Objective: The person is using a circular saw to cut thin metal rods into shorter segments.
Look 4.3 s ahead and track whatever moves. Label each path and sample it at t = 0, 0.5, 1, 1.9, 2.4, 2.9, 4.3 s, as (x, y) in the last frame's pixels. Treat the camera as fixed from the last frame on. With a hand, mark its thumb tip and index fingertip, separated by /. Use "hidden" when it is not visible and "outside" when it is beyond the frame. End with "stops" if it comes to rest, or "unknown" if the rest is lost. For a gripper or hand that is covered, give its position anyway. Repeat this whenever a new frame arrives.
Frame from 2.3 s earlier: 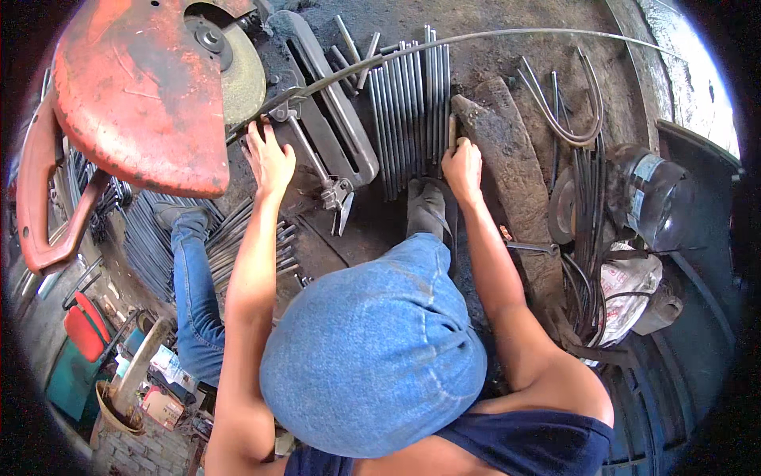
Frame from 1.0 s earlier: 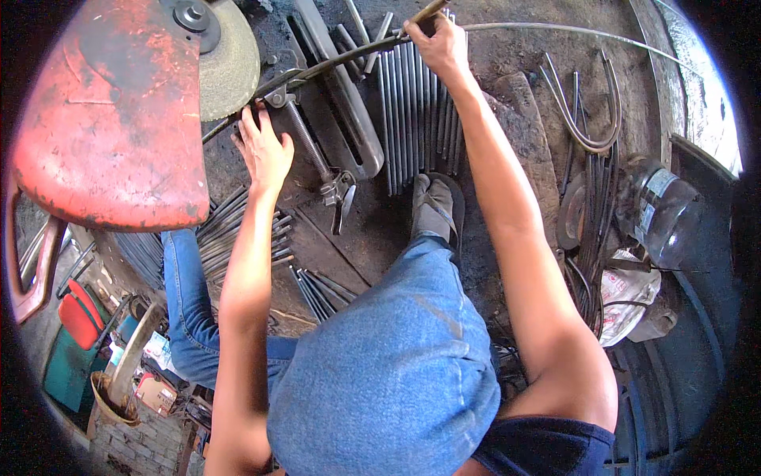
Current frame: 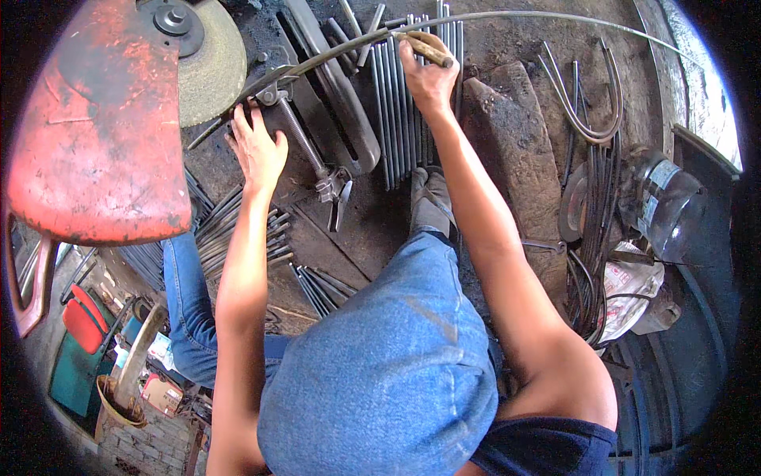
wooden-handled marking tool: (428, 51) (434, 50) (417, 55) (412, 56) (411, 56) (423, 75) (422, 48)
right hand: (405, 43)/(412, 35) (414, 49)/(415, 45) (400, 48)/(406, 38) (396, 51)/(402, 39) (396, 51)/(403, 39) (407, 69)/(413, 58) (401, 45)/(402, 41)

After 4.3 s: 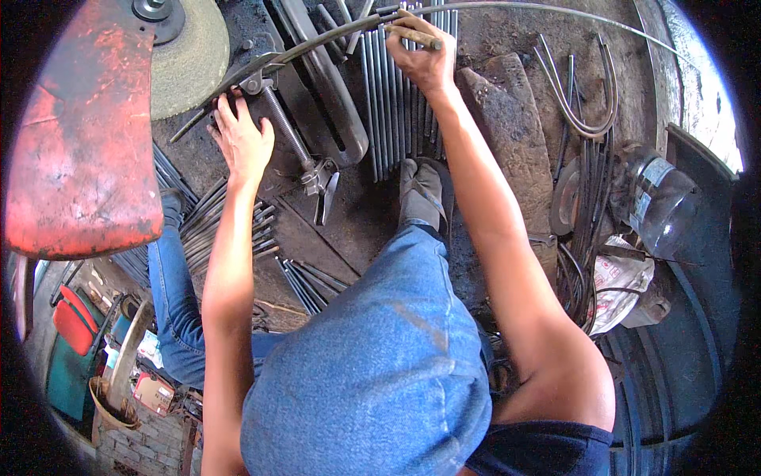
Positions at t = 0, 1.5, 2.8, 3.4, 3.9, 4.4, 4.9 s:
wooden-handled marking tool: (415, 36) (418, 32) (358, 22) (309, 58) (467, 136) (499, 193) outside
short dark metal rod: (293, 54) (292, 54) (293, 53) (288, 56) (357, 103) (462, 126) (445, 145)
left hand: (261, 116)/(236, 89) (261, 117)/(237, 88) (263, 117)/(236, 92) (255, 171)/(225, 147) (268, 260)/(267, 236) (275, 250)/(277, 232) (258, 207)/(253, 195)
right hand: (393, 32)/(395, 28) (397, 29)/(398, 21) (365, 25)/(368, 18) (331, 48)/(331, 44) (492, 140)/(491, 136) (498, 195)/(508, 203) (393, 4)/outside

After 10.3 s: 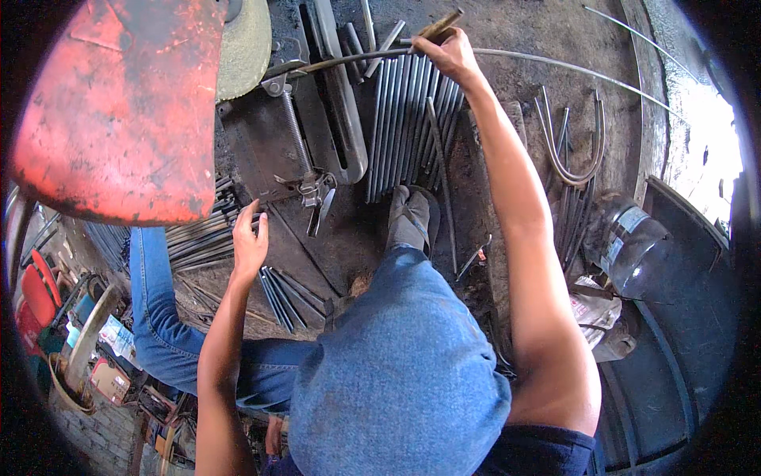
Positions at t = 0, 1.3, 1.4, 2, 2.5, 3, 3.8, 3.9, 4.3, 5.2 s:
wooden-handled marking tool: (439, 26) (507, 163) (508, 161) (507, 170) stops
short dark metal rod: (445, 178) (445, 178) (445, 178) (442, 181) (457, 190) (546, 139) hidden hidden hidden hidden
long thin metal rod: (496, 51) (496, 51) (496, 51) (496, 51) (496, 51) (496, 51) (496, 51) (496, 51) (481, 48) (476, 50)
red circular chop saw: (122, 107) (122, 107) (122, 107) (122, 107) (122, 107) (122, 107) (122, 107) (122, 107) (163, 69) (218, 106)
left hand: (261, 215)/(256, 201) (229, 246)/(220, 226) (233, 243)/(225, 223) (229, 233)/(216, 210) (233, 326)/(236, 298) (237, 346)/(246, 319) (43, 250)/(53, 208) unknown
right hand: (414, 39)/(420, 38) (494, 171)/(507, 171) (493, 171)/(508, 172) (441, 190)/(448, 186) (460, 201)/(464, 195) (548, 165)/(548, 164) (521, 68)/(511, 73) (512, 59)/(503, 65) (492, 43)/(490, 49) (433, 43)/(427, 47)

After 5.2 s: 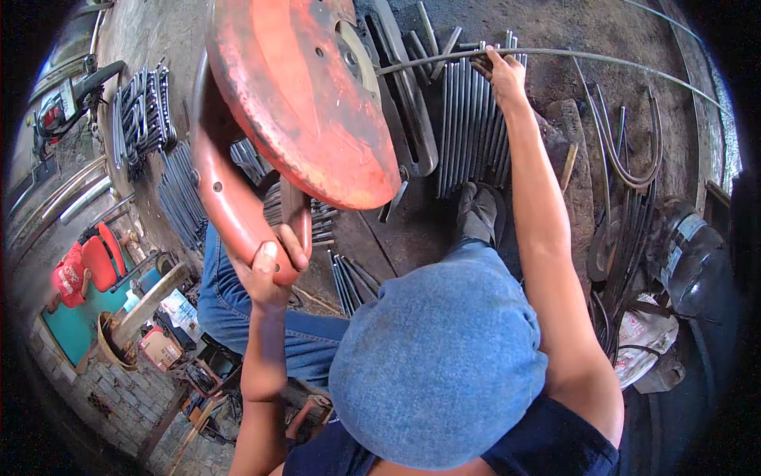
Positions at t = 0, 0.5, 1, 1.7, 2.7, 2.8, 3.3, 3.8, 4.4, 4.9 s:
red circular chop saw: (300, 101) (315, 102) (315, 107) (328, 105) (335, 103) (335, 106) (333, 109) stops
left hand: (270, 250)/(244, 199) (309, 245)/(320, 236) (312, 240)/(314, 239) (339, 239)/(337, 238) (352, 236)/(349, 234) (351, 237)/(350, 236) (348, 236)/(348, 236) (343, 237)/(344, 239) stops
right hand: (490, 47)/(485, 51) (478, 48)/(474, 51) (472, 49)/(469, 52) (472, 49)/(468, 51) (462, 52)/(461, 51) (459, 53)/(458, 53) (452, 54)/(449, 54) stops

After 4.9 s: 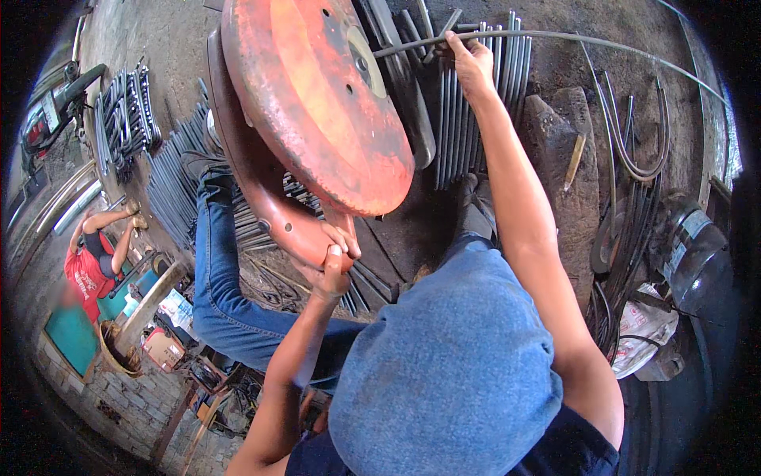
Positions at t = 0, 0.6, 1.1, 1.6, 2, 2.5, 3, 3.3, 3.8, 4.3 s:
right hand: (447, 35)/(443, 39) (478, 26)/(470, 31) stops

